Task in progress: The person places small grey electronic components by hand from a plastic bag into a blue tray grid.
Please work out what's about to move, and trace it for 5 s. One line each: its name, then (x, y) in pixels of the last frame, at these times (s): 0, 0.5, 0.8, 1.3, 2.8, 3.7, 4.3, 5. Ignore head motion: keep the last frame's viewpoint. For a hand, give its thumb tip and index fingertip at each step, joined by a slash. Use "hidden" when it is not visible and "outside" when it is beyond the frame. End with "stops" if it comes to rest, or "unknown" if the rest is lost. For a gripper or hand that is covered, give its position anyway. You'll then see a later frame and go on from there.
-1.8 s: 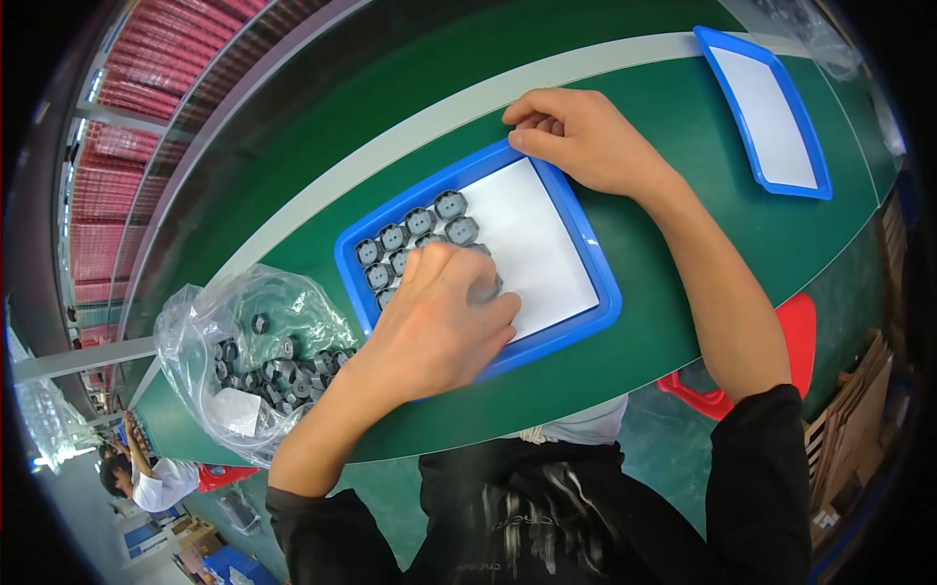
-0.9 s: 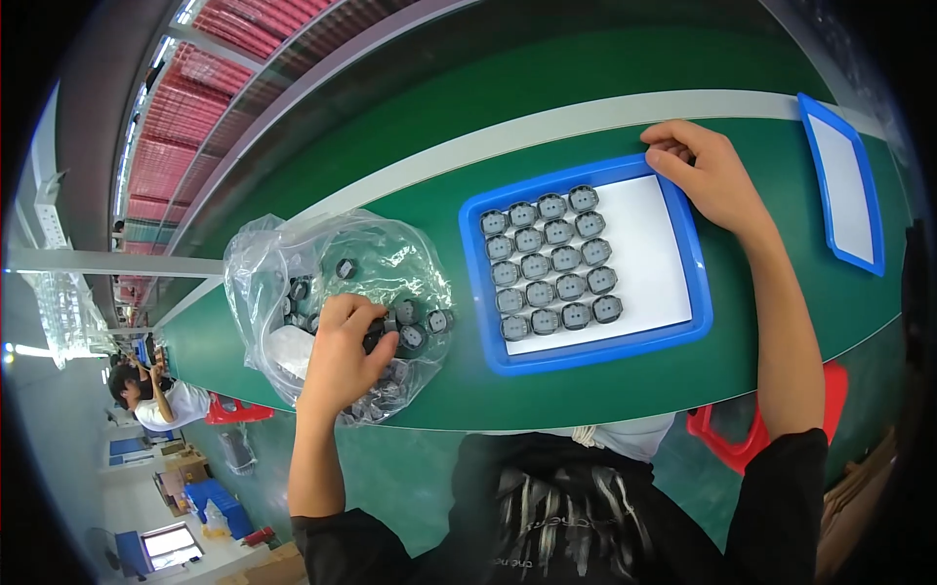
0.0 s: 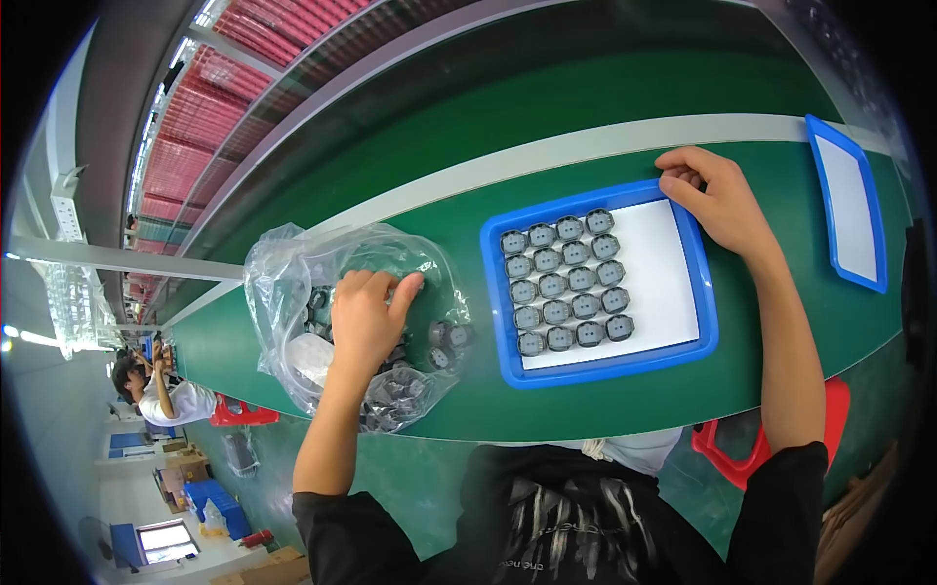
small grey round component: (400, 295) (419, 272) (644, 231) (667, 223) (610, 233) stops
small grey round component: hidden hidden hidden hidden (419, 266) hidden hidden (653, 217)
left hand: (409, 288)/(396, 283) (416, 288)/(411, 259) (591, 255)/(608, 218) (620, 233)/(636, 213) (423, 275)/(407, 253) (661, 222)/(663, 214) (652, 229)/(640, 206) (385, 280)/(360, 258)

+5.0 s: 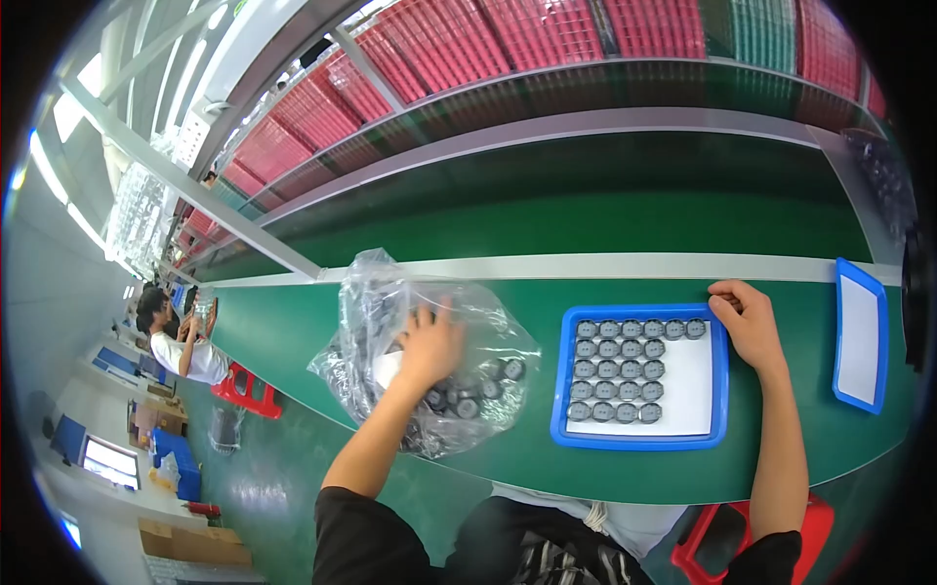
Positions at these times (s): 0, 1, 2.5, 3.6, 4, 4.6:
left hand: (458, 327)/(442, 301) (450, 369)/(449, 361) (677, 368)/(682, 355) (596, 336)/(598, 321) (473, 389)/(472, 370) (480, 375)/(484, 359)

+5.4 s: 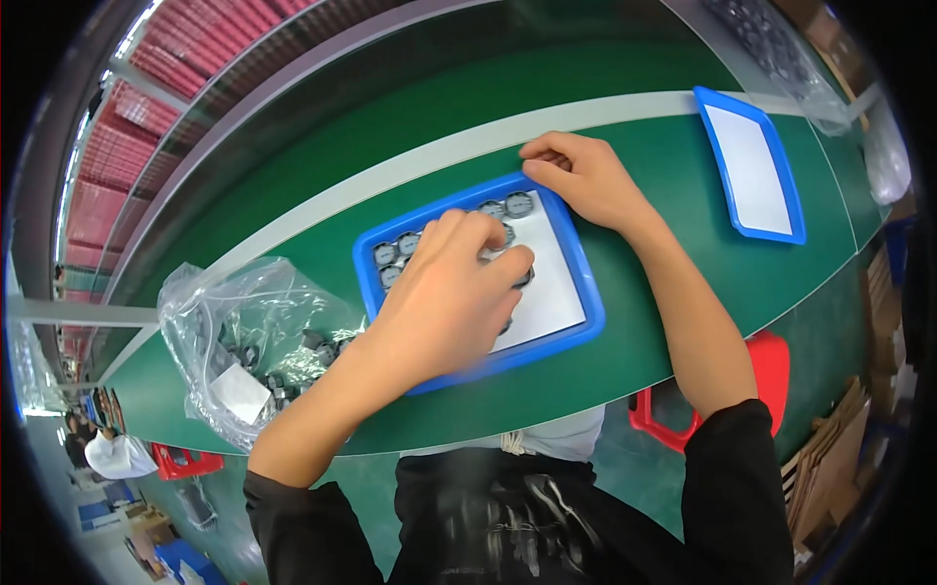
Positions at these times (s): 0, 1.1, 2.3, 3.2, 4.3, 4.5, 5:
small grey round component: hidden hidden hidden (323, 331) (542, 298) (524, 294) (523, 290)
left hand: (500, 296)/(520, 259) (384, 295)/(386, 260) (320, 377)/(309, 347) (320, 329)/(306, 312) (518, 317)/(537, 286) (511, 311)/(529, 283) (503, 328)/(538, 275)
right hand: (530, 167)/(528, 155) (529, 177)/(527, 164) (482, 320)/(487, 253) (471, 256)/(485, 209) (550, 139)/(560, 133) stops

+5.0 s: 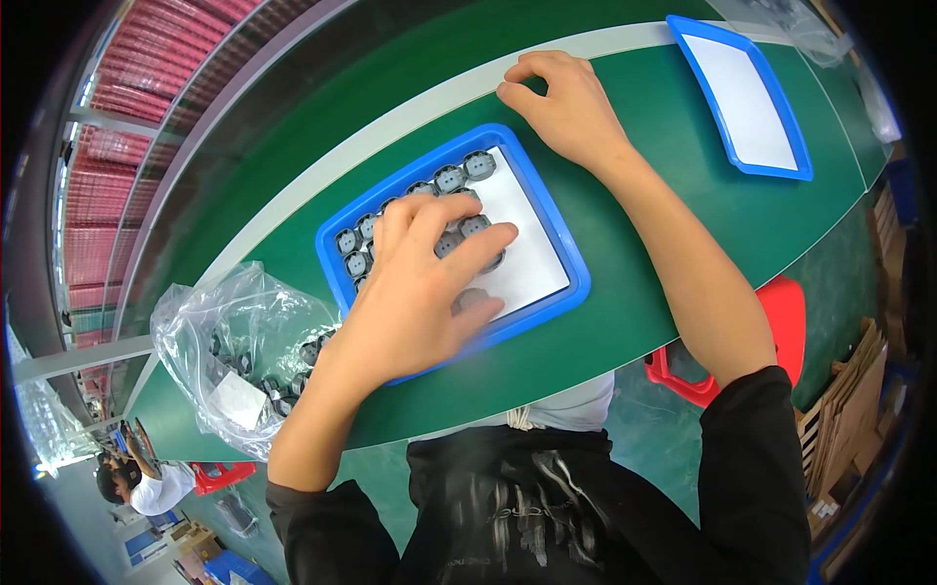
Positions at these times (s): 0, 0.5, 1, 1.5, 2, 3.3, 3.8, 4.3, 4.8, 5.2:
small grey round component: hidden hidden (314, 338) (394, 316) (504, 286) stops
small grey round component: hidden hidden hidden hidden hidden hidden (323, 247) (495, 171) (517, 194) (492, 190)
left hand: (476, 301)/(503, 238) (370, 319)/(365, 269) (323, 347)/(315, 322) (491, 323)/(502, 291) (495, 306)/(506, 274) (294, 344)/(287, 327) (350, 260)/(323, 228) (488, 194)/(490, 155) (501, 216)/(512, 184) (452, 206)/(451, 176)
right hand: (503, 93)/(513, 81) (512, 90)/(523, 78) (516, 89)/(524, 76) (504, 95)/(513, 82) (500, 102)/(508, 86) (559, 85)/(557, 74) (563, 84)/(560, 82) (527, 111)/(528, 104) stops

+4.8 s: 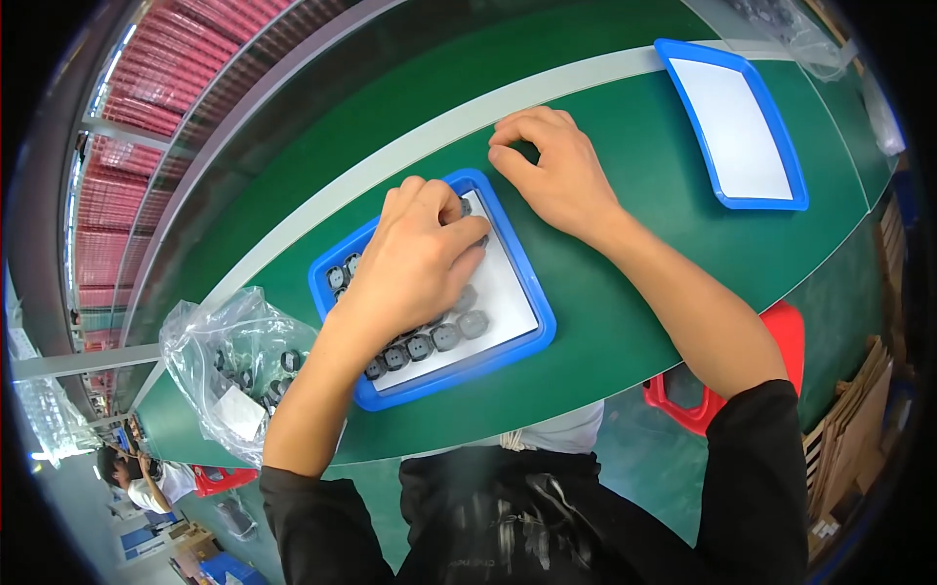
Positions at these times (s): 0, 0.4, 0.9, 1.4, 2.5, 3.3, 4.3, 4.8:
small grey round component: (480, 238) (456, 236) stops
small grey round component: hidden hidden (284, 361) (310, 358) (472, 258) stops
left hand: (469, 257)/(478, 226) (418, 250)/(416, 223) (295, 366)/(282, 346) (311, 371)/(300, 345) (462, 275)/(473, 245) (338, 305)/(331, 280) (256, 359)/(251, 350) (284, 381)/(278, 363)
right hand: (498, 154)/(500, 146) (491, 154)/(494, 146) (503, 151)/(504, 142) (531, 148)/(529, 137) (488, 167)/(491, 153) (500, 165)/(500, 153) (507, 169)/(505, 155) (506, 172)/(504, 158)

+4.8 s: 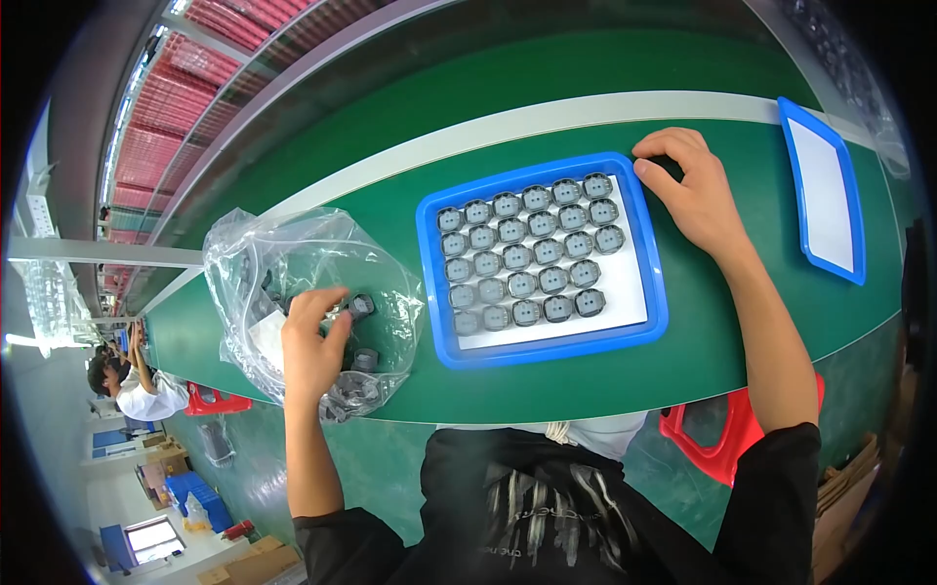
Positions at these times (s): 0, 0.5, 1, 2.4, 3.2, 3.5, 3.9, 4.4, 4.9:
small grey round component: (337, 313) (317, 312) (613, 279) (614, 266) stops
small grey round component: hidden hidden hidden hidden hidden (569, 279) (629, 300) (619, 294) (619, 294)
left hand: (345, 316)/(344, 295) (329, 314)/(318, 296) (599, 297)/(615, 264) (379, 331)/(373, 307) (374, 310)/(366, 280) (546, 300)/(571, 262) (606, 313)/(635, 290) (545, 286)/(559, 249) (451, 373)/(430, 347)
right hand: (645, 169)/(643, 155) (645, 174)/(646, 162) (627, 164)/(629, 151) (648, 169)/(648, 158) (648, 170)/(647, 156) (644, 166)/(646, 154) (633, 164)/(635, 151) (635, 162)/(636, 149) (660, 208)/(659, 207)

